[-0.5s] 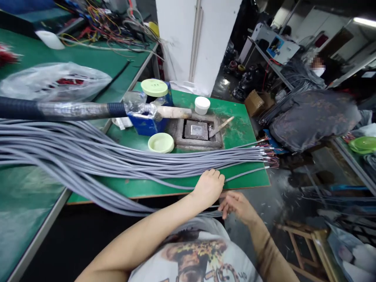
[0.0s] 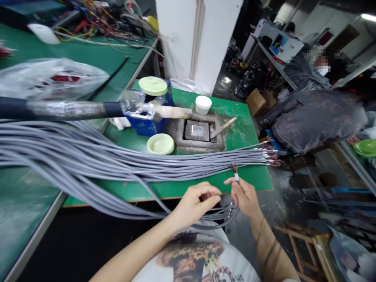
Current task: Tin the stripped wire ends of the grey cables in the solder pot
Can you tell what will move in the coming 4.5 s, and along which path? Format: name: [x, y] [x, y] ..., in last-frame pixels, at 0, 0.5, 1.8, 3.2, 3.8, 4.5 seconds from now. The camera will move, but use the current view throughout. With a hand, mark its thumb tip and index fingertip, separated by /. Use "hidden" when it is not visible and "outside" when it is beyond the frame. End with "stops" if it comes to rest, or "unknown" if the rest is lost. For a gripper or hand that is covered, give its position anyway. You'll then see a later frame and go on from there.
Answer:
grey cable with stripped ends: [235, 215] [219, 219] [207, 226] [217, 178] [225, 175] [209, 180]
left hand: [218, 198]/[219, 199] [207, 172]/[204, 172] [196, 174]/[196, 174] [177, 183]/[180, 180] stops
right hand: [235, 183]/[228, 183] [213, 185]/[207, 188] [200, 173]/[195, 171] [186, 127]/[192, 131] [205, 126]/[208, 130] [165, 134]/[175, 139]

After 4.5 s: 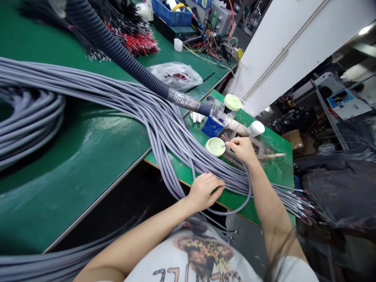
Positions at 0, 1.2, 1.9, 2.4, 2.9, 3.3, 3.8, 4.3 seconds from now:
grey cable with stripped ends: [247, 201] [253, 200] [253, 202] [251, 213] [244, 221] [241, 221] [241, 224] [231, 227]
right hand: [227, 143]/[230, 150] [252, 148]/[252, 152] [250, 149]/[250, 153] [247, 166]/[248, 177] [242, 182]/[238, 172] [245, 183]/[245, 170] [242, 183]/[239, 184] [253, 169]/[253, 177]

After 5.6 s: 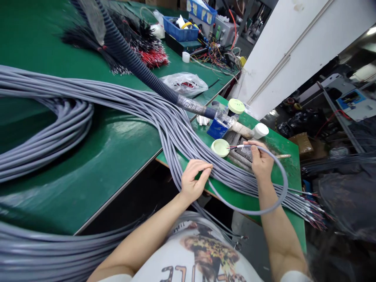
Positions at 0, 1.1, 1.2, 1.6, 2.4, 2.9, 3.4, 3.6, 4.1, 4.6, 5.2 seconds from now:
grey cable with stripped ends: [281, 200] [267, 187] [266, 186] [286, 186] [272, 187] [260, 225] [236, 230] [236, 230] [239, 235] hidden hidden
left hand: [210, 170]/[213, 168] [208, 170]/[211, 166] [209, 170]/[212, 167] [208, 170]/[212, 166] [209, 171]/[212, 167] [233, 182]/[240, 188] [236, 191]/[240, 197] [235, 190]/[241, 196] [243, 198]/[247, 201] [250, 206]/[250, 199] [259, 208]/[262, 205]
right hand: [254, 146]/[249, 142] [234, 143]/[229, 140] [234, 142]/[229, 139] [266, 139]/[260, 139] [261, 143]/[258, 142] [245, 188]/[239, 181] [235, 220]/[223, 220] [235, 220]/[223, 219] [241, 222]/[230, 217] [268, 261]/[262, 247] [281, 213]/[273, 206]

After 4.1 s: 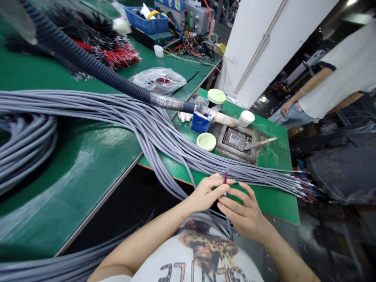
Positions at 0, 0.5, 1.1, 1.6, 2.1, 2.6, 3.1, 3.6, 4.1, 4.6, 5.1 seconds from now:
grey cable with stripped ends: hidden hidden [257, 196] [272, 199] [250, 223] [254, 221] [254, 222] [254, 228] [259, 246] [259, 255] [257, 252]
left hand: [229, 187]/[234, 189] [241, 193]/[241, 187] [249, 194]/[252, 191] [257, 189]/[259, 183] [253, 193]/[249, 197] [249, 174]/[245, 174] [249, 174]/[246, 176] [252, 175]/[247, 176] [252, 186]/[248, 182] [255, 198]/[250, 195] [255, 200]/[250, 195]
right hand: [230, 210]/[218, 208] [264, 241]/[257, 229] [271, 195]/[264, 189] [274, 208]/[265, 199] [247, 201]/[245, 212] [252, 197]/[244, 203] [253, 196]/[245, 202] [252, 198]/[243, 205] [259, 200]/[248, 190] [269, 203]/[252, 189] [256, 196]/[248, 188]

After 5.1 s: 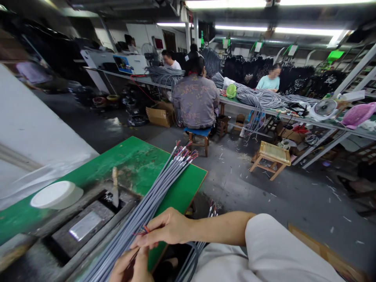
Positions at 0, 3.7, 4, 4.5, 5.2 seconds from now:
grey cable with stripped ends: [194, 249] [158, 224] [163, 219] [164, 219] [135, 244]
right hand: [136, 248]/[132, 246] [69, 224]/[77, 222] [86, 212]/[92, 209] [87, 213]/[90, 209] outside

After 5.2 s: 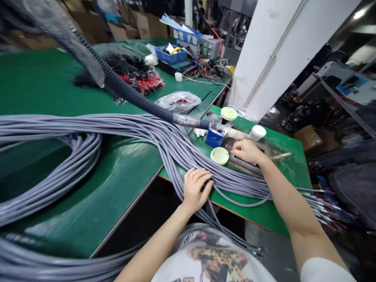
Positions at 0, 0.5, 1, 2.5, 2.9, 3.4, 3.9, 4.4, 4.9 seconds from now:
grey cable with stripped ends: [258, 204] [252, 202] [269, 203] [273, 239] [265, 244] [253, 236] [247, 235] [240, 236] [236, 232]
left hand: [209, 182]/[211, 175] [208, 182]/[212, 179] [208, 182]/[212, 179] [239, 177]/[240, 177] [246, 187]/[253, 187] [249, 206]/[251, 209] [247, 207]/[250, 209] [243, 211]/[249, 216] [236, 202]/[241, 206]
right hand: [234, 151]/[235, 155] [224, 152]/[225, 155] [252, 150]/[253, 153] [247, 192]/[248, 199] [249, 194]/[247, 201] [247, 193]/[247, 190] [247, 183]/[249, 189] [246, 196]/[239, 187] [260, 172]/[257, 172]

